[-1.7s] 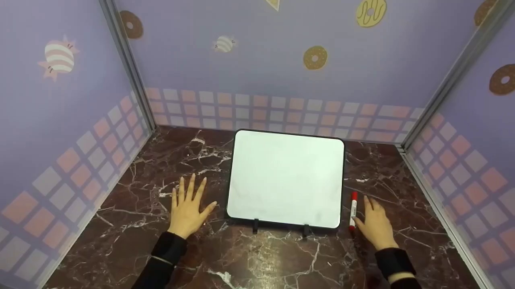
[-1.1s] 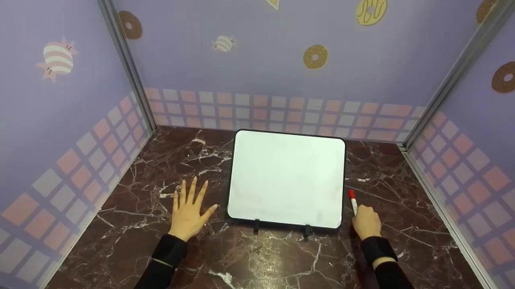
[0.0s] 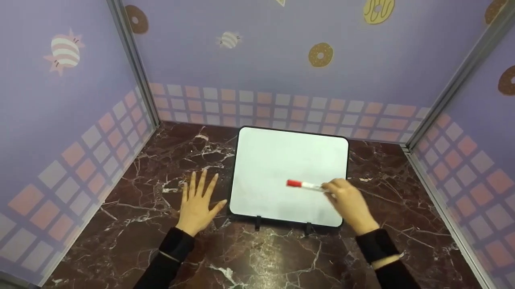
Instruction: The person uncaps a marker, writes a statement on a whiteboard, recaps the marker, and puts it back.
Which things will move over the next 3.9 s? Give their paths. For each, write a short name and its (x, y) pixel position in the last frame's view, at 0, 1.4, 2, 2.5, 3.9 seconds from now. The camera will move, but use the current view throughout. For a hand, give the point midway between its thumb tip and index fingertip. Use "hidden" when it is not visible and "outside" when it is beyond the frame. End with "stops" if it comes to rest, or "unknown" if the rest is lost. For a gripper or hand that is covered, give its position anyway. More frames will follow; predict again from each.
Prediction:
white marker with red end: (314, 187) (290, 202) (297, 199) (298, 200) (283, 207)
red marker cap: (294, 184) (244, 201) (208, 190) (203, 204) (202, 207)
left hand: (219, 185) (248, 199) (206, 189) (202, 201) (279, 205)
right hand: (322, 187) (296, 196) (304, 196) (306, 196) (290, 197)

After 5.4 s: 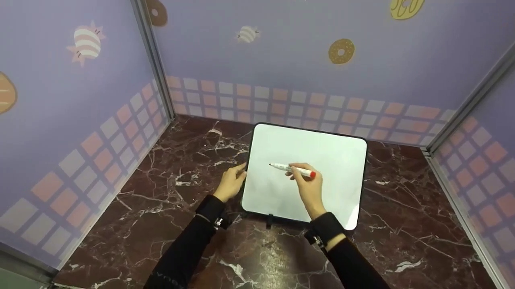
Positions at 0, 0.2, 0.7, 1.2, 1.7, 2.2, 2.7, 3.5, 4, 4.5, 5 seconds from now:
white marker with red end: (293, 169) (288, 168) (281, 162) (277, 172) (280, 170) (285, 169) (289, 165) (290, 175) (294, 173) (294, 179) (301, 168)
right hand: (288, 163) (280, 163) (273, 157) (269, 166) (273, 164) (278, 164) (281, 159) (283, 169) (287, 167) (286, 174) (293, 162)

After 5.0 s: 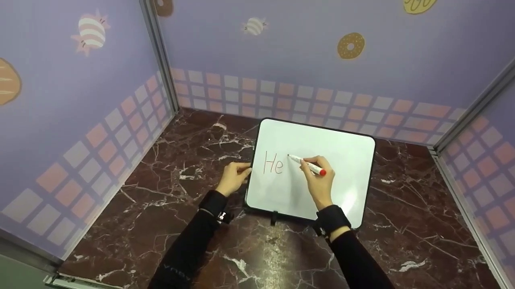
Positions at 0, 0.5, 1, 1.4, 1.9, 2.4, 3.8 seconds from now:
white marker with red end: (307, 165) (306, 176) (316, 166) (314, 173) (324, 176) (324, 179) (335, 182)
right hand: (300, 159) (300, 170) (308, 160) (306, 167) (315, 170) (317, 173) (329, 175)

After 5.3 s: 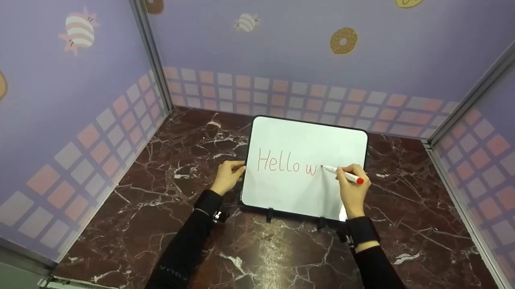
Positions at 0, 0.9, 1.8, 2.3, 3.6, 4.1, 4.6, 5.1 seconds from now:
white marker with red end: (343, 173) (350, 174) (350, 176) (356, 171) (362, 178) (368, 179) (367, 173) (368, 185)
right hand: (337, 167) (344, 168) (343, 170) (349, 163) (358, 172) (362, 172) (361, 166) (363, 178)

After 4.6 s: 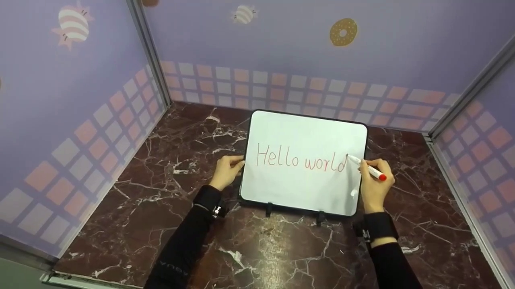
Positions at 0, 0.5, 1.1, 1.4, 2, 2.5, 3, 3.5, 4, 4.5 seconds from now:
white marker with red end: (367, 167) (367, 179) (373, 169) (373, 174) (374, 182) (373, 182) (367, 181) (360, 180) (339, 177) (319, 181)
red marker cap: hidden hidden hidden hidden hidden hidden (213, 190) (217, 174) (272, 168) (286, 174)
left hand: (242, 156) (242, 156) (242, 156) (242, 157) (242, 157) (242, 157) (218, 167) (216, 170) (271, 166) (287, 173)
right hand: (361, 159) (363, 172) (366, 161) (367, 167) (368, 175) (368, 175) (360, 173) (354, 172) (334, 169) (314, 174)

